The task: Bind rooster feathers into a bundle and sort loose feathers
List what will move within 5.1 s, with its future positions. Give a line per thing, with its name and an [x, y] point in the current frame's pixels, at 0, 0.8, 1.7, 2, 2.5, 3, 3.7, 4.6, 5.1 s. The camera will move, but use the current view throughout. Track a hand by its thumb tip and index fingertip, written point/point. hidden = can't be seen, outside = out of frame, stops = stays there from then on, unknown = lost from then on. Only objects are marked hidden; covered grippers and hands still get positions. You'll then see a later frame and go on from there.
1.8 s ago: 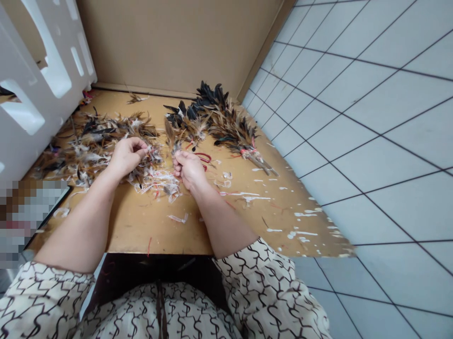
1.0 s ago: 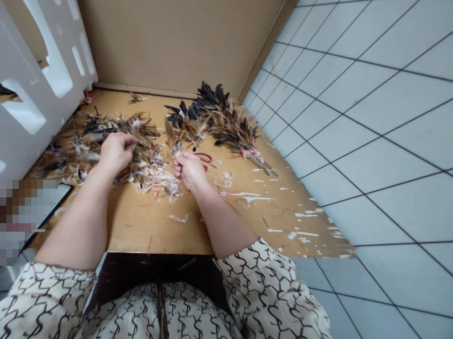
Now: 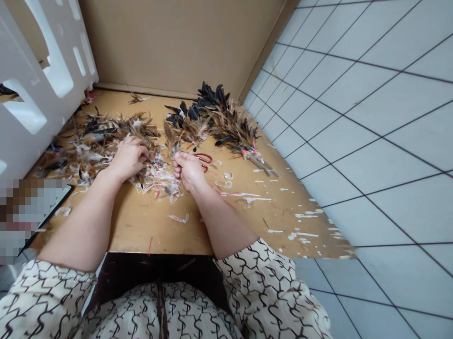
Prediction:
small bunch of brown rooster feathers: [173, 143] [167, 145] [170, 143] [172, 142] [166, 144] [166, 145] [164, 147] [173, 143] [172, 142]
left hand: [144, 157]/[148, 161] [156, 143]/[152, 144] [162, 149]/[159, 147] [178, 162]/[168, 161] [174, 157]/[163, 157] [169, 156]/[162, 156] [151, 143]/[148, 144] [145, 161]/[145, 162] [157, 158]/[155, 160]
right hand: [172, 153]/[176, 160] [168, 154]/[170, 159] [169, 153]/[175, 159] [173, 151]/[177, 158] [169, 153]/[171, 161] [167, 153]/[170, 162] [165, 155]/[166, 164] [171, 153]/[170, 160] [168, 152]/[169, 159]

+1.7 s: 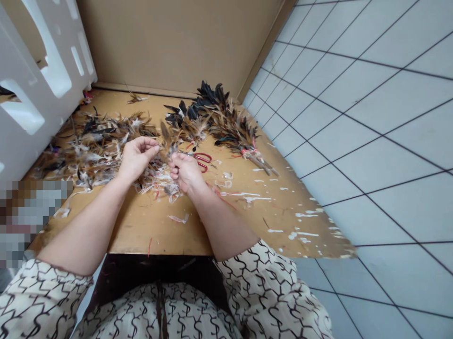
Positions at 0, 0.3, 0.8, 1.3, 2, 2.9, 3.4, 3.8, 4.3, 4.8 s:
left hand: [161, 149]/[158, 147] [177, 162]/[167, 161] [173, 157]/[162, 157] [168, 156]/[161, 156] [150, 142]/[146, 144] [144, 161]/[144, 162] [156, 158]/[154, 160] [161, 162]/[159, 165] stops
right hand: [168, 153]/[174, 159] [172, 151]/[176, 158] [168, 153]/[170, 161] [166, 153]/[169, 162] [164, 155]/[165, 164] [170, 153]/[169, 160] [167, 151]/[168, 159] [163, 155]/[166, 164] [162, 158]/[165, 166] [162, 159]/[166, 168]

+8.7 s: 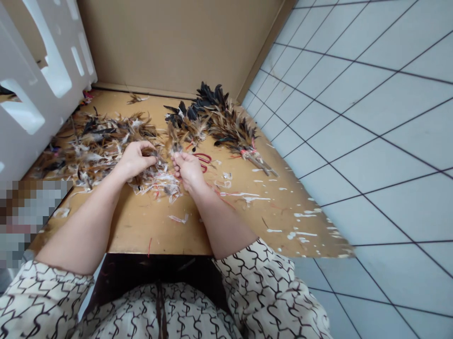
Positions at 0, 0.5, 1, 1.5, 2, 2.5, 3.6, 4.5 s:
small bunch of brown rooster feathers: [175, 140] [178, 140] [167, 143] [159, 146] [153, 142] [157, 139] [167, 146] [165, 146]
left hand: [158, 159]/[158, 155] [150, 149]/[150, 141] [177, 161]/[162, 162] [173, 160]/[162, 160] [170, 151]/[160, 157] [173, 147]/[163, 156] unknown
right hand: [171, 151]/[172, 159] [173, 150]/[174, 157] [164, 151]/[171, 162] [160, 156]/[168, 166] [159, 155]/[160, 164] [161, 151]/[165, 163] [169, 159]/[172, 162] [163, 159]/[168, 160]

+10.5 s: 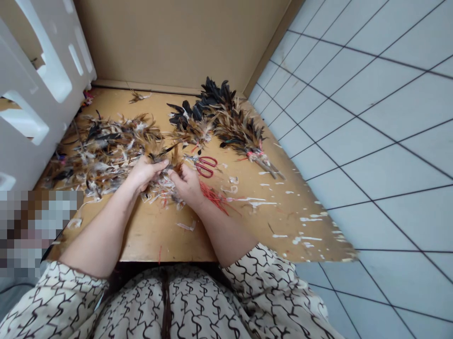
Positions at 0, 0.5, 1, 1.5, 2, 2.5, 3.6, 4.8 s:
left hand: [176, 163]/[159, 167] [174, 161]/[157, 165] [170, 168]/[163, 166] [170, 164]/[162, 167] [172, 162]/[164, 164] [169, 155]/[165, 162] [173, 157]/[167, 160] [176, 169]/[170, 162]
right hand: [165, 170]/[166, 171] [166, 171]/[170, 175] [176, 165]/[180, 166] [174, 161]/[182, 166] [180, 158]/[187, 163] [171, 159]/[179, 166] [182, 166]/[186, 161] [175, 160]/[184, 161]

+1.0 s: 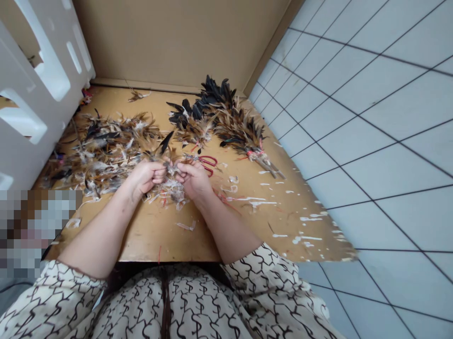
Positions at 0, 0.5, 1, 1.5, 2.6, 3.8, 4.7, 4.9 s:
left hand: [170, 167]/[163, 166] [170, 164]/[162, 166] [172, 162]/[164, 164] [169, 154]/[165, 162] [173, 156]/[167, 159] [176, 169]/[170, 161] [174, 170]/[175, 163] [173, 173]/[176, 166]

